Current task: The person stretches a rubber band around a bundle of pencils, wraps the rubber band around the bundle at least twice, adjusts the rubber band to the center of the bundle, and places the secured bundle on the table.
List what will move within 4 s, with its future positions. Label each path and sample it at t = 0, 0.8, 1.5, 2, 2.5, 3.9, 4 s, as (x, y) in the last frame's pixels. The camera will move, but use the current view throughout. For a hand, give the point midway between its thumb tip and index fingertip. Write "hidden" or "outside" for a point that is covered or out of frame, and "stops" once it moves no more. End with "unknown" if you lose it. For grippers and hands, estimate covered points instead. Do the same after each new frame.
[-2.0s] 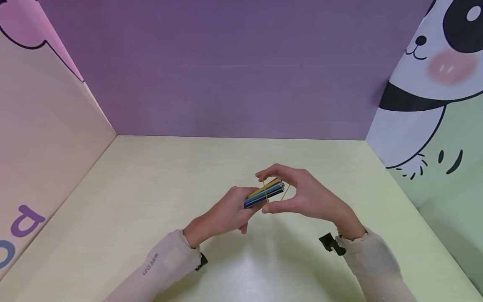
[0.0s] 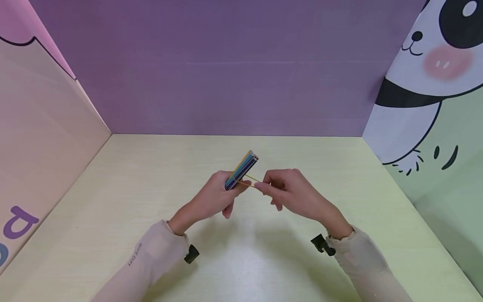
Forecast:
bundle of colored pencils: (237, 175) (229, 171) (238, 183) (240, 190) (242, 200) (229, 197) hidden
yellow rubber band: (248, 180) (248, 176) (253, 190) (257, 197) (260, 200) (248, 201) hidden
left hand: (241, 189) (232, 184) (242, 195) (243, 202) (237, 202) (221, 197) unknown
right hand: (255, 192) (256, 182) (254, 192) (258, 197) (258, 200) (251, 204) unknown

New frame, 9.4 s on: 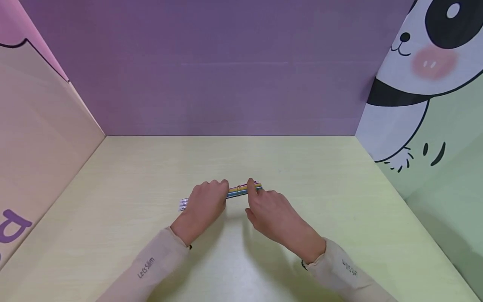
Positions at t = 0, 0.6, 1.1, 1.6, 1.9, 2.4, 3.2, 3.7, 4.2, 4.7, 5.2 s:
bundle of colored pencils: (223, 195) (219, 187) (222, 190) (244, 184) (246, 172) (254, 187) (254, 195) (253, 193) (252, 195) (253, 188) hidden
yellow rubber band: (242, 191) (237, 181) (241, 186) (259, 180) (266, 169) (273, 185) (268, 193) (266, 193) (264, 195) (266, 188) hidden
left hand: (216, 194) (210, 188) (216, 192) (226, 194) (224, 170) (230, 174) (234, 179) (233, 179) (236, 183) (236, 187) unknown
right hand: (244, 194) (239, 206) (244, 184) (256, 180) (267, 169) (263, 190) (255, 196) (257, 199) (249, 203) (258, 195) unknown

